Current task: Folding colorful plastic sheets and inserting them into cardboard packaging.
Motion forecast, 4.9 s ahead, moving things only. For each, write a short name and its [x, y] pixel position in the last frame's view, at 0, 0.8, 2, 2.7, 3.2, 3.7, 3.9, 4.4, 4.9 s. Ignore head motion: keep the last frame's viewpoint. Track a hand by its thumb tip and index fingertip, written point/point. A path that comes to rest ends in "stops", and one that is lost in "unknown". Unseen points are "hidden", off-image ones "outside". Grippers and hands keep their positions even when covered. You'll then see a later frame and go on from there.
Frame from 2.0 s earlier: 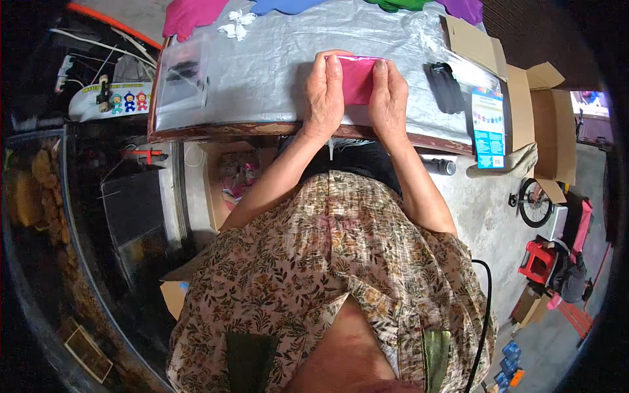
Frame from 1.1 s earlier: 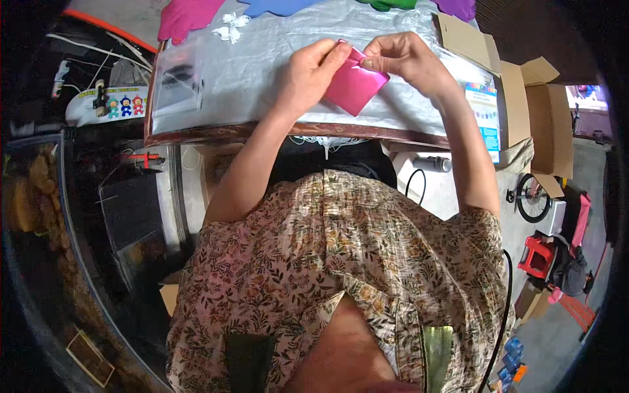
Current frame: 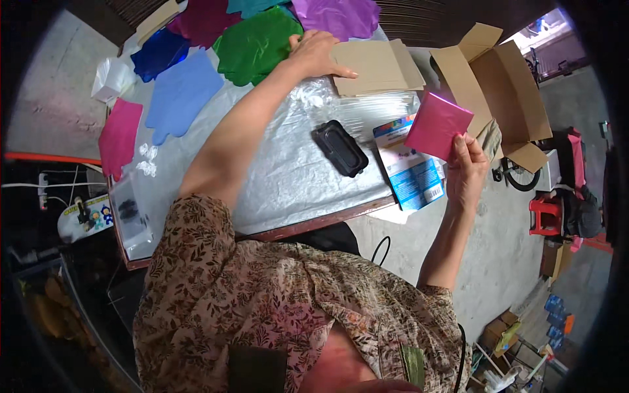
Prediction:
folded pink foil sheet: [437, 126] [366, 120] [243, 161] [232, 162] [234, 165] [242, 163] [242, 164] [238, 167] [243, 160]
cardboard backing card with blue flap: [371, 67] [292, 89] [224, 175] [214, 180] [223, 176] [222, 174] [219, 177] [216, 177] [224, 173]
left hand: [351, 75]/[337, 42] [241, 70]/[246, 66] [247, 181]/[231, 148] [221, 197]/[197, 155] [243, 184]/[240, 156] [247, 180]/[246, 155] [248, 181]/[246, 156] [246, 179]/[237, 143] unknown
right hand: [460, 138]/[455, 133] [399, 131]/[388, 128] [254, 149]/[262, 139] [260, 173]/[242, 142] [267, 158]/[251, 135] [277, 147]/[257, 134] [265, 155]/[249, 137] [258, 162]/[242, 142] [258, 155]/[251, 140]

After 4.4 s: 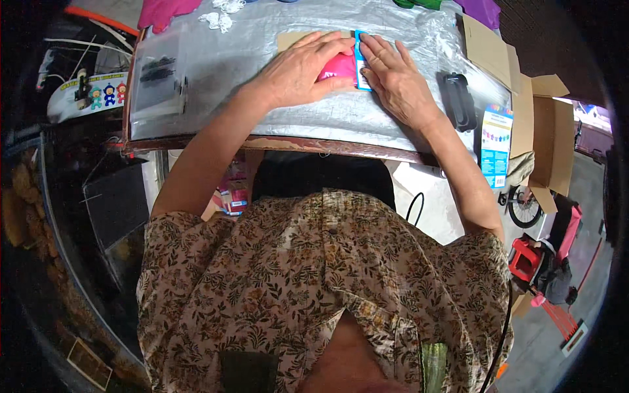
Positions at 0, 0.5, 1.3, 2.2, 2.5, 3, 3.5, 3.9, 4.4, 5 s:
folded pink foil sheet: [342, 66] [345, 63] [344, 55] [363, 59] [361, 63] [348, 80] [348, 77] [351, 86] [383, 73] [374, 79]
cardboard backing card with blue flap: [327, 61] [330, 63] [330, 56] [336, 65] [329, 63] [325, 81] [325, 75] [333, 82] [363, 67] [353, 74]
clear plastic packaging bag: [159, 76] [159, 76] [159, 76] [159, 76] [159, 76] [159, 76] [159, 76] [159, 76] [170, 76] [175, 72]
small white string bundle: hidden hidden [228, 12] [304, 40] [335, 56] hidden hidden hidden hidden hidden
right hand: [367, 72]/[360, 44] [369, 65]/[365, 48] [368, 56]/[370, 64] [385, 71]/[370, 57] [384, 73]/[372, 56] [375, 84]/[368, 71] [380, 85]/[373, 73] [378, 97]/[371, 85] [404, 84]/[399, 78] [397, 90]/[392, 81]

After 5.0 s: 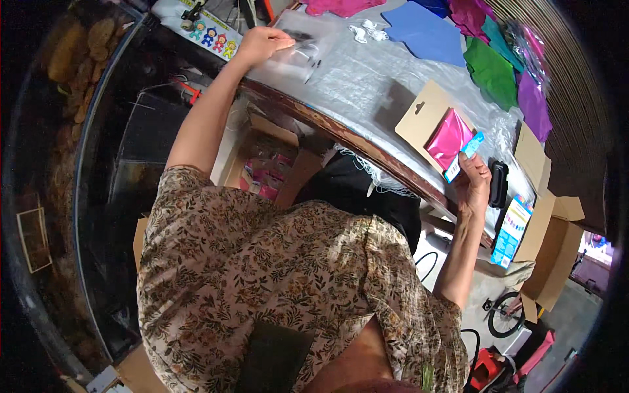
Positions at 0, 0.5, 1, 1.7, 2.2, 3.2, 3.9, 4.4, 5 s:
folded pink foil sheet: [450, 140] [464, 150] [461, 161] [456, 150] [456, 132] [442, 129] [442, 129] [434, 127] [423, 119]
cardboard backing card with blue flap: [437, 130] [454, 139] [453, 154] [449, 148] [448, 130] [435, 123] [437, 123] [427, 121] [416, 114]
clear plastic packaging bag: [298, 52] [363, 71] [417, 115] [429, 124] [429, 124] [409, 107] [413, 108] [405, 108] [400, 105]
left hand: [290, 44]/[287, 40] [356, 26]/[345, 24] [417, 103]/[407, 92] [413, 109]/[409, 104] [413, 113]/[407, 106] [417, 107]/[405, 102] [423, 110]/[409, 108] [417, 115]/[405, 108] [413, 114]/[403, 111]
right hand: [462, 154]/[461, 147] [472, 170]/[470, 167] [475, 170]/[473, 166] [473, 157]/[472, 159] [472, 138]/[470, 139] [454, 143]/[453, 142] [455, 142]/[454, 140] [448, 135]/[447, 136] [438, 123]/[436, 125]

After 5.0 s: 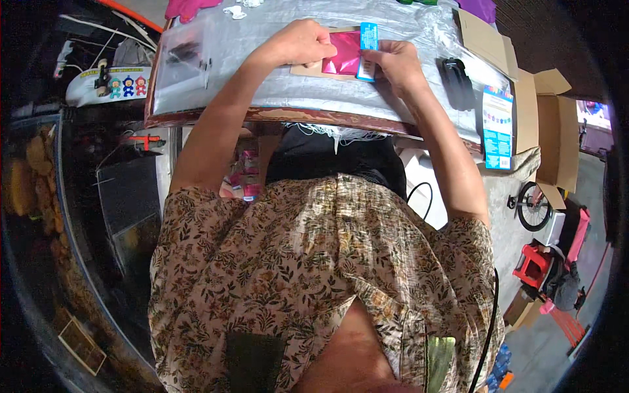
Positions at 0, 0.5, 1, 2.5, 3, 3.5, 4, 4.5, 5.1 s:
folded pink foil sheet: [344, 53] [340, 54] [384, 53] [332, 27] [339, 34] [340, 32] [355, 36] [350, 31] [352, 27]
cardboard backing card with blue flap: [334, 52] [328, 53] [369, 45] [321, 13] [329, 22] [329, 23] [347, 24] [343, 21] [338, 11]
clear plastic packaging bag: [310, 53] [308, 56] [348, 55] [319, 11] [328, 20] [329, 23] [347, 24] [343, 21] [338, 11]
left hand: [330, 54]/[320, 57] [335, 66]/[335, 30] [365, 109]/[300, 14] [332, 60]/[333, 46] [333, 65]/[340, 56] [333, 62]/[344, 58] [354, 66]/[356, 48] [344, 62]/[354, 55] [347, 65]/[354, 56]
right hand: [361, 50]/[361, 53] [357, 52]/[358, 56] [395, 60]/[384, 51] [385, 36]/[381, 31] [390, 46]/[387, 42] [391, 44]/[392, 43] [404, 46]/[405, 45] [399, 46]/[402, 47] [380, 62]/[376, 58]

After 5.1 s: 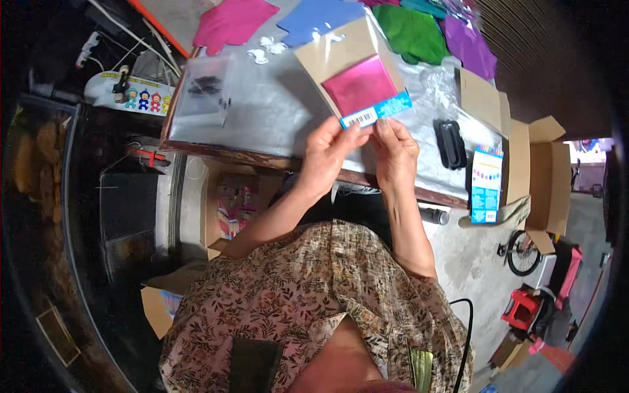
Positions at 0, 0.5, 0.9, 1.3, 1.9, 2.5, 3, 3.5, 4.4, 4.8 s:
folded pink foil sheet: [361, 88] [387, 85] [387, 99] [395, 106] [398, 113] [389, 117] [391, 120] [390, 119] [378, 112] [375, 114]
cardboard backing card with blue flap: [350, 72] [376, 70] [375, 85] [383, 96] [385, 105] [375, 109] [378, 113] [377, 113] [363, 106] [366, 106]
clear plastic packaging bag: [350, 72] [376, 70] [378, 88] [387, 99] [390, 107] [381, 110] [383, 114] [383, 114] [366, 108] [371, 110]
left hand: [352, 125]/[359, 116] [329, 96]/[334, 90] [316, 67]/[325, 69] [331, 79]/[337, 78] [338, 113]/[352, 71] [332, 98]/[334, 68] [329, 96]/[333, 72] [335, 122]/[344, 76] [378, 162]/[350, 62] [398, 165]/[360, 66]
right hand: [382, 123]/[379, 119] [409, 119]/[408, 117] [416, 126]/[415, 124] [426, 131]/[425, 127] [429, 134]/[428, 130] [423, 135]/[422, 130] [424, 137]/[423, 133] [424, 135]/[423, 132] [403, 123]/[396, 121] [391, 125]/[385, 123]

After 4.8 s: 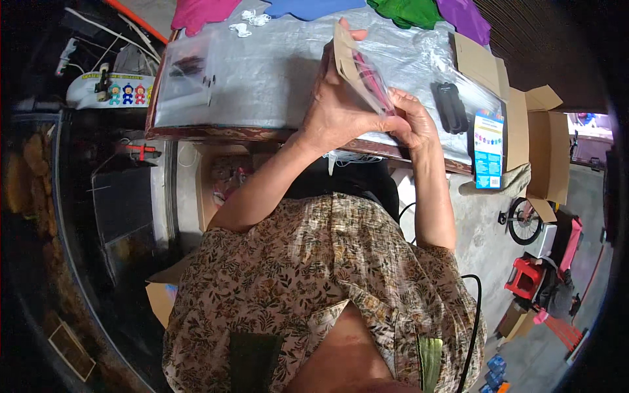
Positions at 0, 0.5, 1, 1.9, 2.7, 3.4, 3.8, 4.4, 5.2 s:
folded pink foil sheet: [370, 79] [385, 75] [390, 74] [390, 73] [376, 77] [364, 52] [355, 63] [338, 79] [324, 77]
cardboard backing card with blue flap: [360, 71] [370, 71] [376, 69] [377, 70] [362, 70] [359, 60] [348, 71] [329, 79] [319, 82]
clear plastic packaging bag: [365, 75] [377, 72] [383, 70] [383, 71] [367, 71] [361, 55] [352, 67] [334, 81] [323, 82]
left hand: [399, 129]/[350, 28] [318, 57]/[322, 54] [328, 70]/[316, 45] [336, 88]/[328, 42] [403, 128]/[346, 31] [342, 37]/[353, 42] [335, 45]/[340, 46] [364, 97]/[348, 75] [356, 87]/[348, 82]
right hand: [387, 90]/[380, 89] [424, 82]/[421, 81] [428, 85]/[425, 84] [428, 85]/[427, 84] [398, 83]/[390, 79] [405, 74]/[398, 77] [381, 95]/[377, 94] [474, 88]/[474, 79] [431, 89]/[426, 80]

